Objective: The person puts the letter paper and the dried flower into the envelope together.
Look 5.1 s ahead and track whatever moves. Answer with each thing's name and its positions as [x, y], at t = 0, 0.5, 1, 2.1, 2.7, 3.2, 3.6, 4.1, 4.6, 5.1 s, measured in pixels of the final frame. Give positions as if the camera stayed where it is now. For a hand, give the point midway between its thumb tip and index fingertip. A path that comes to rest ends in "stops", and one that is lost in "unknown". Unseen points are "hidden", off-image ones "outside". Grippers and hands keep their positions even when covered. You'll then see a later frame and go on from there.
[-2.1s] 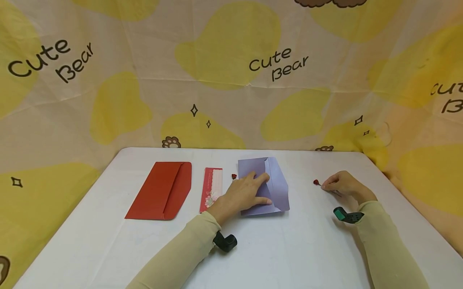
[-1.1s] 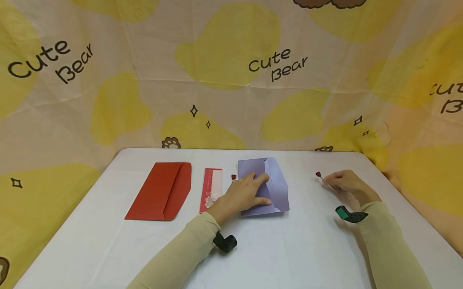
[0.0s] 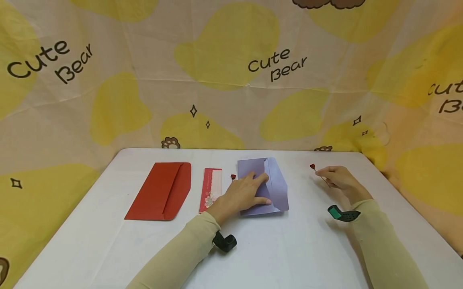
dried red flower with thin stem: [315, 169] [308, 167] [302, 165] [286, 169] [279, 171] [275, 173] [271, 174] [270, 174] [267, 174] [266, 174]
right hand: [313, 175] [306, 172] [300, 171] [284, 175] [277, 178] [274, 180] [269, 182] [271, 181] [267, 181] [264, 182]

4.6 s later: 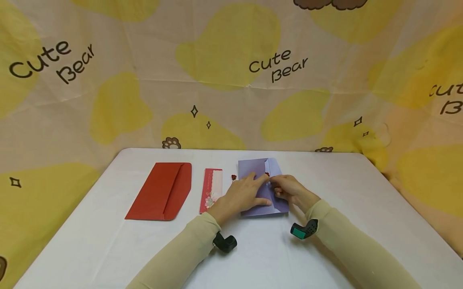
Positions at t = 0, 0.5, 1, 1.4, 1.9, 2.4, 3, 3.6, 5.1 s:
right hand: [267, 182] [265, 182] [266, 182] [267, 181] [269, 175] [275, 172] [277, 169] stops

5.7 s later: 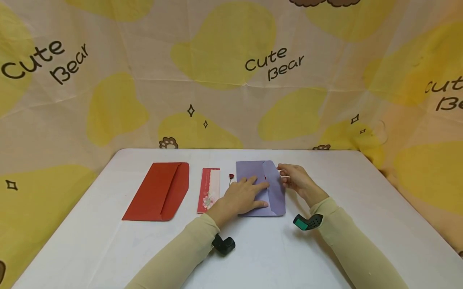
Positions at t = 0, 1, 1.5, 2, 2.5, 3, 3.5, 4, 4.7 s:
left hand: [266, 195] [265, 193] [264, 192] [264, 191] [262, 187] [261, 183] [258, 180] [252, 181] [234, 180]
right hand: [275, 168] [275, 168] [274, 169] [274, 169] [272, 169] [269, 170] [265, 169] [262, 171] [255, 175]

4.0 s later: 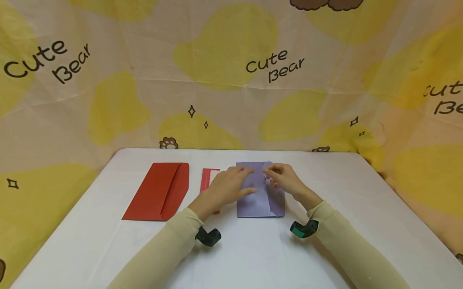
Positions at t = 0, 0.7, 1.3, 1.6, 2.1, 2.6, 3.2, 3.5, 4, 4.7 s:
left hand: [252, 181] [234, 180] [217, 182] [207, 182] [193, 183] [177, 182] [169, 183] [169, 187] [171, 190] [171, 192]
right hand: [262, 172] [255, 176] [247, 181] [242, 183] [238, 184] [228, 186] [215, 190] [209, 193] [201, 196] [189, 196]

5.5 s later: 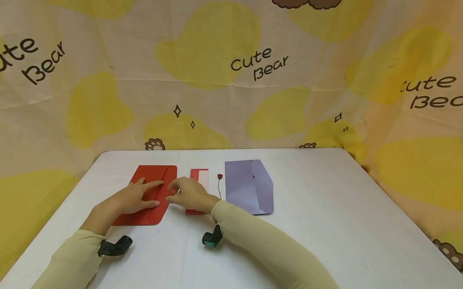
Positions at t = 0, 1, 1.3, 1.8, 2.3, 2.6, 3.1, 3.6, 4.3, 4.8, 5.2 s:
left hand: [157, 195] [157, 194] [157, 193] [156, 190] [155, 193] [154, 192] stops

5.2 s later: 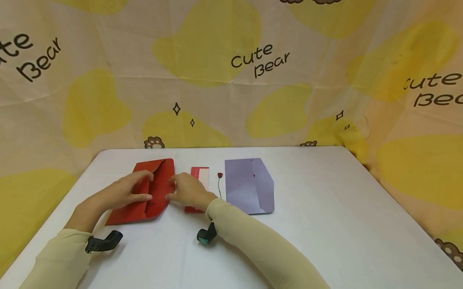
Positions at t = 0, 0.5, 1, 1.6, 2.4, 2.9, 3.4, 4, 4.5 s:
right hand: [164, 190] [167, 188] [171, 189] [180, 189] [188, 189] [190, 192] [195, 197] [202, 207] [200, 208]

